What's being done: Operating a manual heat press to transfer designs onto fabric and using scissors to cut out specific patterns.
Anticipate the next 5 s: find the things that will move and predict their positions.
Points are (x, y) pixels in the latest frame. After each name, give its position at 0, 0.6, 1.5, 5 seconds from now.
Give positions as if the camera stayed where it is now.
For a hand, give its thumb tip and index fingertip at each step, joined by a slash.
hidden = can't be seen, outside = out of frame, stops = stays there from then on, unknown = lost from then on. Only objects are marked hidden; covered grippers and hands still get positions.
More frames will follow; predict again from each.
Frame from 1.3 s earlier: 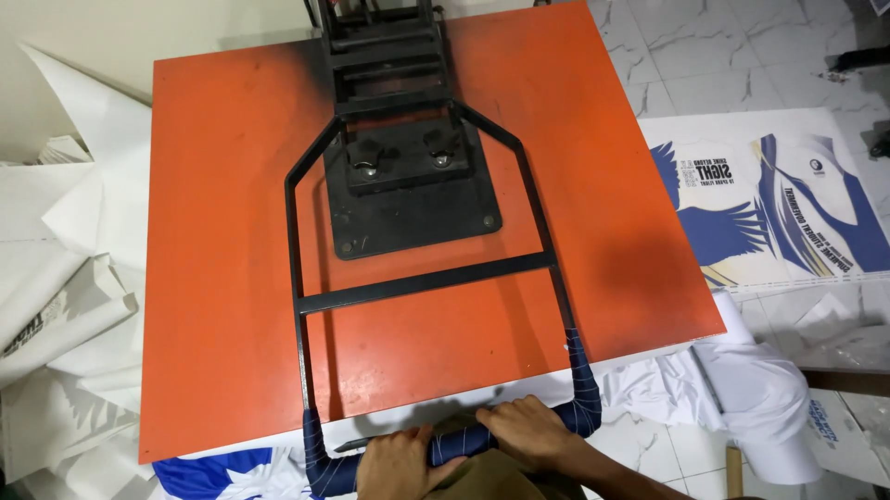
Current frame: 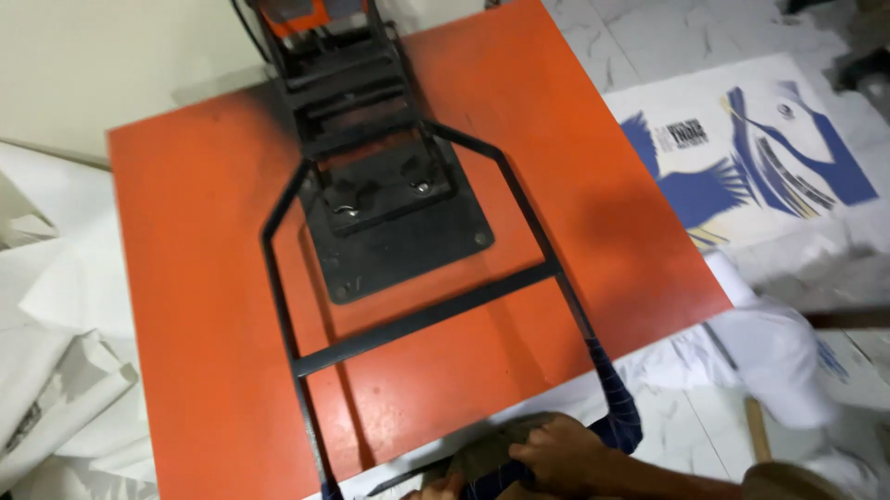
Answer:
orange heat press top with black lever handle: (414, 271) (406, 323) (438, 377) (438, 377)
sliding lower press bed with black handle: hidden (480, 499) (484, 417) outside
left hand: (477, 497)/(469, 471) outside outside/(438, 473) outside
right hand: (524, 484)/(524, 459) outside/(548, 487) outside outside

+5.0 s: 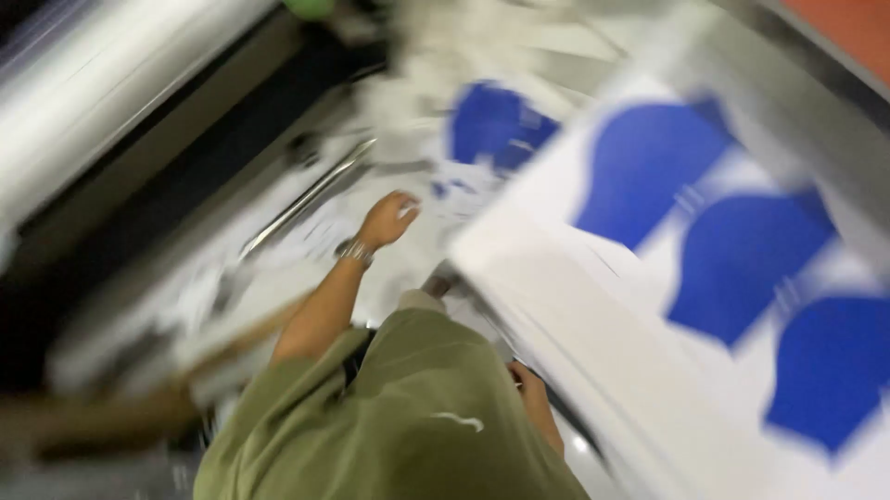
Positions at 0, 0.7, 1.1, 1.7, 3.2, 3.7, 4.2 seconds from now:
sliding lower press bed with black handle: (681, 319) (693, 355) stops
white fabric with blue sleeve prints: (723, 264) (723, 264) (723, 264) (723, 264) (594, 142) (591, 141) (579, 115)
black-handled scissors: hidden hidden hidden (580, 289) (569, 206) stops
left hand: (414, 205)/(413, 201) (46, 62)/(2, 66) unknown
right hand: (505, 374)/(498, 369) (356, 240)/(357, 244) (365, 225)/(361, 232) (556, 316)/(568, 310) (569, 7)/(564, 15) (633, 43)/(629, 46) (631, 24)/(634, 10)

